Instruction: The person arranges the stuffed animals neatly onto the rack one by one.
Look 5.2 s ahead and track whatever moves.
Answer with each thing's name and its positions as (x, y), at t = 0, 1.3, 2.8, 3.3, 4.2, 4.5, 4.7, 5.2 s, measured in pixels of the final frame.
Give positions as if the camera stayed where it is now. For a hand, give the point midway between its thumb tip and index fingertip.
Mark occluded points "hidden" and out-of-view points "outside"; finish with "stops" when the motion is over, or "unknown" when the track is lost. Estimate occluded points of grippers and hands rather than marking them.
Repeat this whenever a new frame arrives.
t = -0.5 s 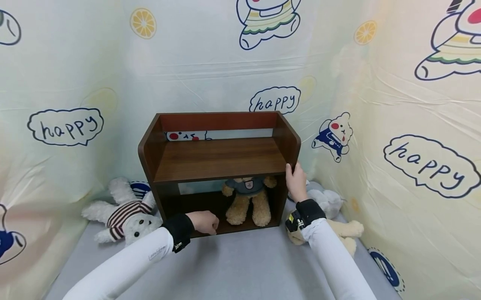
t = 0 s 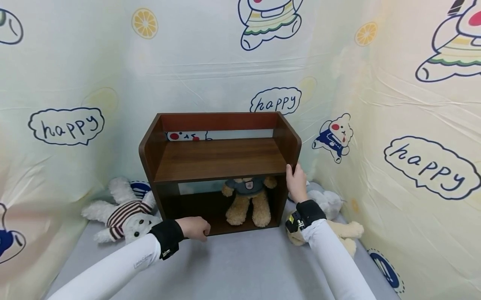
left hand: (197, 241) (176, 242) (145, 233) (144, 233) (141, 231) (140, 232) stops

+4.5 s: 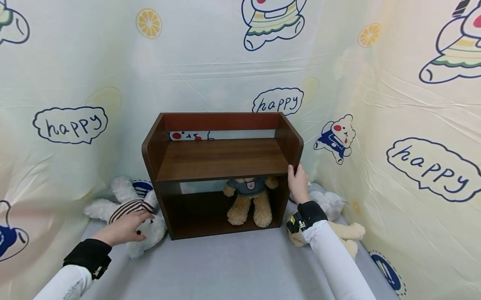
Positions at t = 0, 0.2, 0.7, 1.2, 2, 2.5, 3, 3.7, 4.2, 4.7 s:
left hand: (142, 231) (142, 232) (142, 233) (138, 237) (140, 228) (142, 226) (141, 232) (136, 232) (131, 222) (131, 216)

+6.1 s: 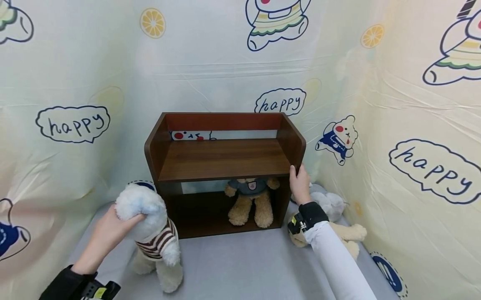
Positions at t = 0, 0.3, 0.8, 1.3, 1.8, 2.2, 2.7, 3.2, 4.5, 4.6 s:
white teddy bear in striped shirt: (155, 238) (161, 239) (162, 235) (164, 234) (165, 234) (165, 234) (167, 234) (169, 235) (191, 219) (193, 218)
left hand: (126, 212) (134, 214) (133, 211) (145, 213) (139, 217) (142, 217) (150, 216) (158, 218) (178, 203) (178, 203)

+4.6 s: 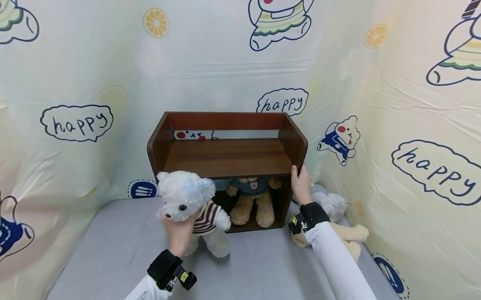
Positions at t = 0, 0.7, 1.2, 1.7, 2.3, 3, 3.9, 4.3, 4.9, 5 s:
white teddy bear in striped shirt: (195, 217) (200, 211) (201, 208) (203, 209) (204, 208) (205, 204) (207, 198) stops
left hand: (181, 202) (183, 197) (184, 199) (191, 200) (193, 202) (191, 200) (195, 184) stops

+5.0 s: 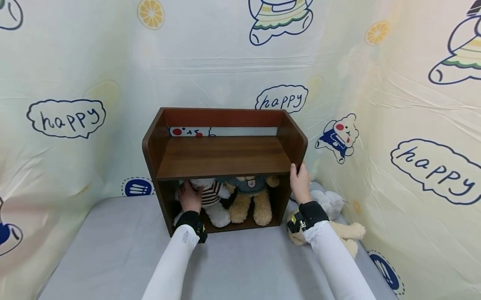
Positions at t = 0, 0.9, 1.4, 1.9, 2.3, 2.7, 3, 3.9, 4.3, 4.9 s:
left hand: (188, 183) (185, 189) (190, 201) (195, 210) (193, 216) (195, 220) (198, 222) (188, 228) (183, 228) (171, 230)

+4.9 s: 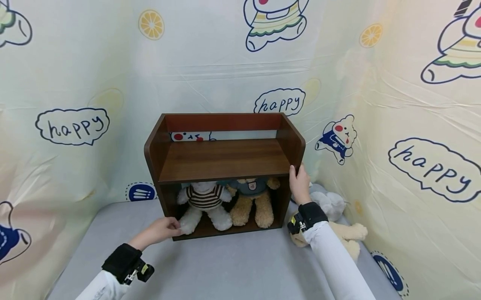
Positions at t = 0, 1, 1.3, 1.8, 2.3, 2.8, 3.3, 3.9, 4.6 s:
left hand: (173, 232) (157, 223) (156, 221) (152, 214) (149, 205) (146, 196) (144, 183) (140, 169) (145, 167)

